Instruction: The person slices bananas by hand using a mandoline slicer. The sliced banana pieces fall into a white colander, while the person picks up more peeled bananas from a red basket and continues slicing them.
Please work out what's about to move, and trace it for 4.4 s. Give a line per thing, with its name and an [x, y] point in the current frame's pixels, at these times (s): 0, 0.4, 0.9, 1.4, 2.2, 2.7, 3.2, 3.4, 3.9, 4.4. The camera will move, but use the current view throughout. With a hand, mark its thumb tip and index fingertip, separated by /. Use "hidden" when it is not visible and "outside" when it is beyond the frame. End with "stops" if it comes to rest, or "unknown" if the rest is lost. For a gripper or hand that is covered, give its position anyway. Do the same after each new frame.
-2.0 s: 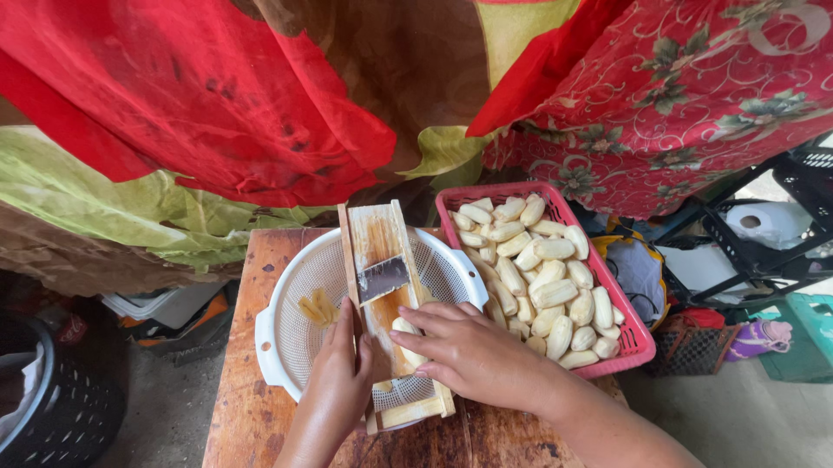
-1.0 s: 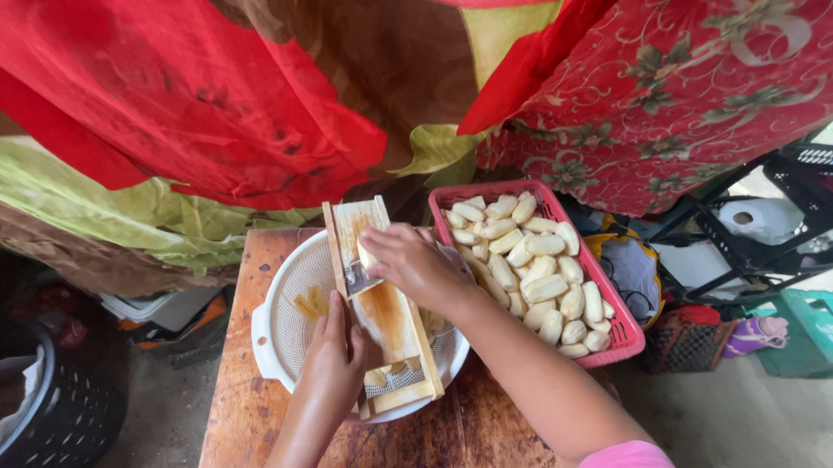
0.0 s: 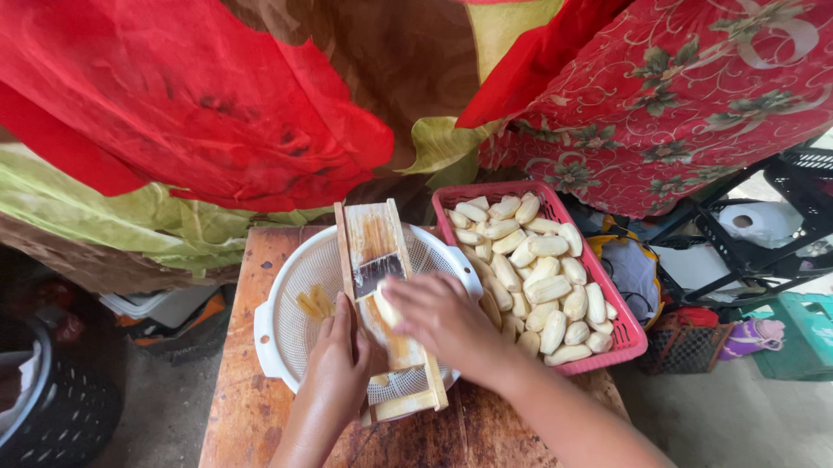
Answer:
wooden mandoline slicer: [387, 307] [388, 308] [390, 303] [390, 303] [385, 303] [374, 292] [386, 316] stops
peeled banana: [389, 306] [393, 344] [410, 332] [401, 315] [395, 320] [374, 258] [390, 272] [396, 235] [400, 365] [395, 344]
left hand: [361, 331]/[337, 295] [360, 334]/[337, 294] [385, 355]/[383, 317] [375, 341]/[370, 328] [366, 336]/[336, 299] [353, 322]/[325, 286] [364, 353]/[340, 307] stops
right hand: [390, 327]/[380, 293] [408, 368]/[392, 330] [421, 334]/[404, 313] [426, 314]/[404, 305] [401, 349]/[389, 312] [371, 283]/[367, 251] [393, 284]/[386, 263] [398, 253]/[392, 223] [406, 395]/[392, 353] [393, 378]/[387, 334]

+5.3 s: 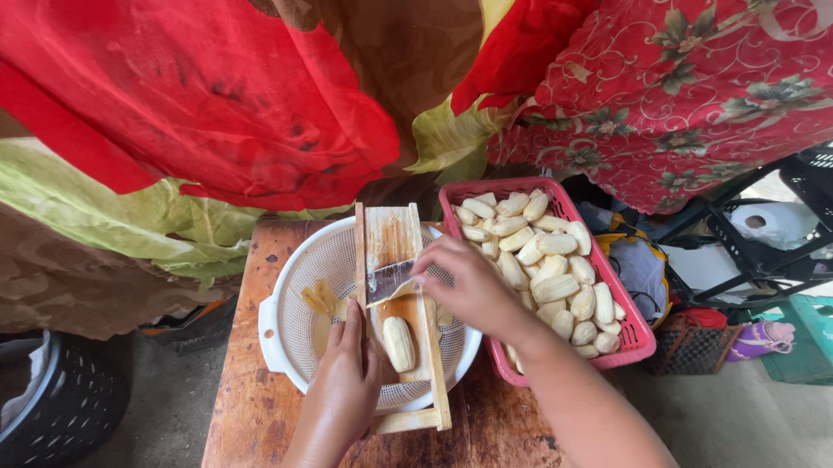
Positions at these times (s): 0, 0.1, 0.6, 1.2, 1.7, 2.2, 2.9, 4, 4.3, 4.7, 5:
peeled banana: [398, 344] [398, 344] [397, 341] [401, 285] [396, 295] [404, 249] [401, 250] [402, 257] [399, 257] [402, 325] [404, 315]
thin banana slice: [402, 289] [432, 276] hidden hidden hidden hidden hidden hidden hidden hidden hidden
right hand: [415, 283]/[417, 276] [440, 273]/[440, 265] [404, 372]/[389, 333] [401, 311]/[392, 276] [395, 315]/[384, 282] [405, 276]/[396, 247] [451, 248]/[450, 241] [397, 278]/[395, 240] [401, 277]/[395, 245] [405, 352]/[392, 315] [400, 339]/[393, 302]

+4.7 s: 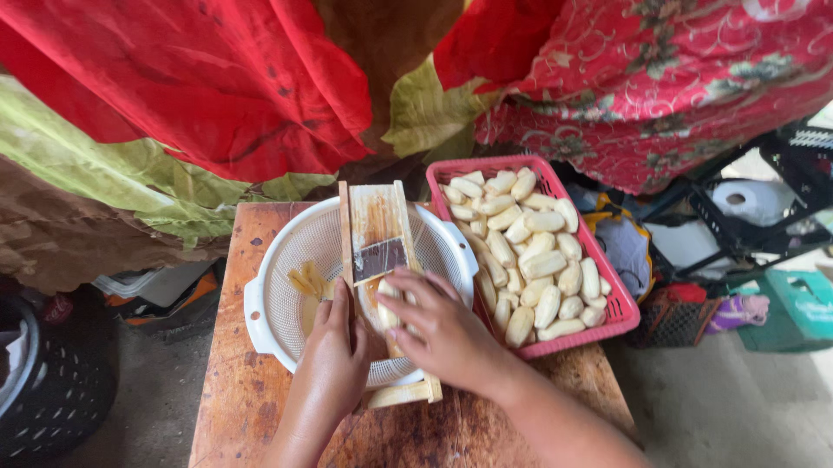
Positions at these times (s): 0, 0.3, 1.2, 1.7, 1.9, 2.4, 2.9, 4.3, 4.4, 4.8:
peeled banana: [389, 303] [391, 294] [394, 233] [396, 234] [392, 231] [391, 299] [387, 267] [387, 238] stops
right hand: [393, 330]/[380, 294] [388, 317]/[380, 281] [394, 282]/[403, 272] [437, 242]/[435, 233] [390, 244]/[388, 210] [389, 324]/[385, 284] [386, 291]/[382, 255] [434, 246]/[437, 236] [419, 266]/[419, 251] [410, 305]/[407, 292]

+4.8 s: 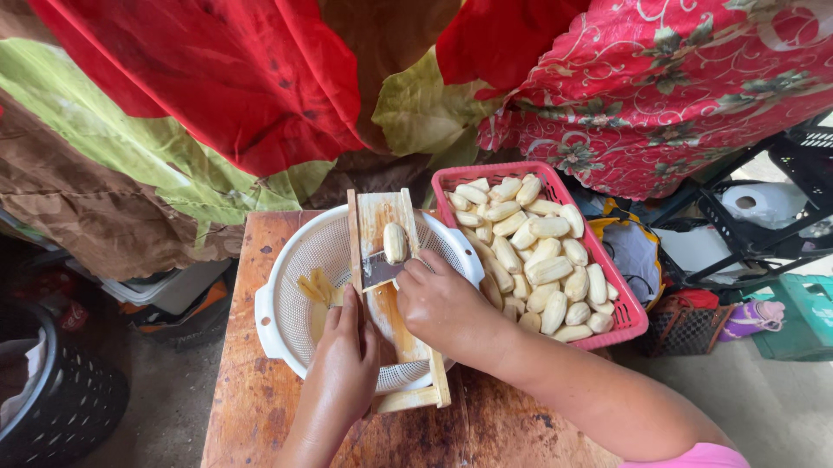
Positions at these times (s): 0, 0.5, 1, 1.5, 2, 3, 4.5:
peeled banana: [396, 243] [396, 243] [396, 243] [394, 245] [397, 291] [396, 255] [401, 229]
thin banana slice: [401, 282] [400, 285] [429, 268] hidden hidden hidden hidden
right hand: [418, 310]/[415, 297] [418, 296]/[416, 288] [445, 265]/[448, 262] [393, 255]/[381, 220] [396, 318]/[387, 277] [392, 278]/[386, 242] [414, 255]/[418, 247]

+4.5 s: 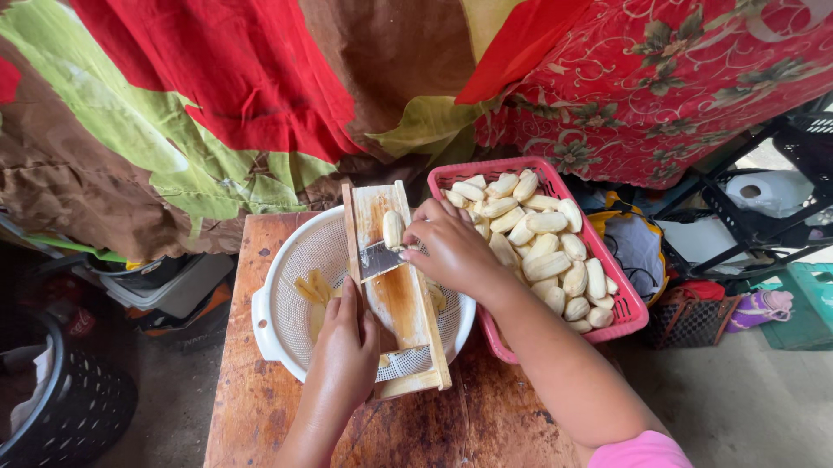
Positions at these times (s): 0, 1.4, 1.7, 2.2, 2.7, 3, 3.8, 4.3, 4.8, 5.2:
peeled banana: [393, 230] [384, 288] [378, 295] [380, 293] [382, 294] [386, 288] [383, 240] [390, 235] stops
right hand: [407, 255]/[412, 247] [375, 305]/[382, 267] [394, 305]/[374, 286] [382, 316]/[380, 290] [388, 316]/[378, 285] [383, 309]/[377, 280] [383, 263]/[375, 235] [387, 249]/[382, 222] [392, 272]/[402, 262] [410, 227]/[405, 215]

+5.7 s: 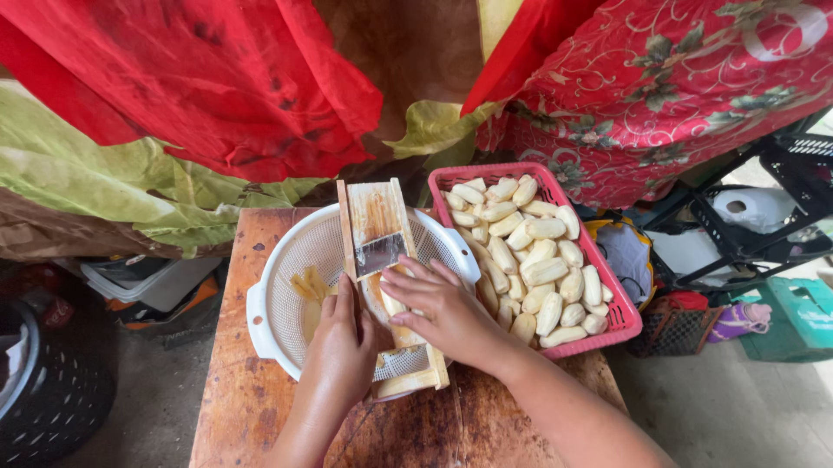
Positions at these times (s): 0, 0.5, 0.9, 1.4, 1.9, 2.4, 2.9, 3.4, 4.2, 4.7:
peeled banana: [393, 295] [392, 258] [390, 245] [388, 250] [388, 242] [388, 241] [385, 259] [393, 292] [388, 244] [395, 296]
right hand: [394, 320]/[380, 282] [391, 282]/[382, 252] [387, 267]/[379, 237] [385, 271]/[377, 239] [386, 265]/[378, 237] [385, 263]/[377, 235] [390, 275]/[378, 246] [394, 315]/[383, 280] [386, 258]/[378, 230] [393, 313]/[383, 285]

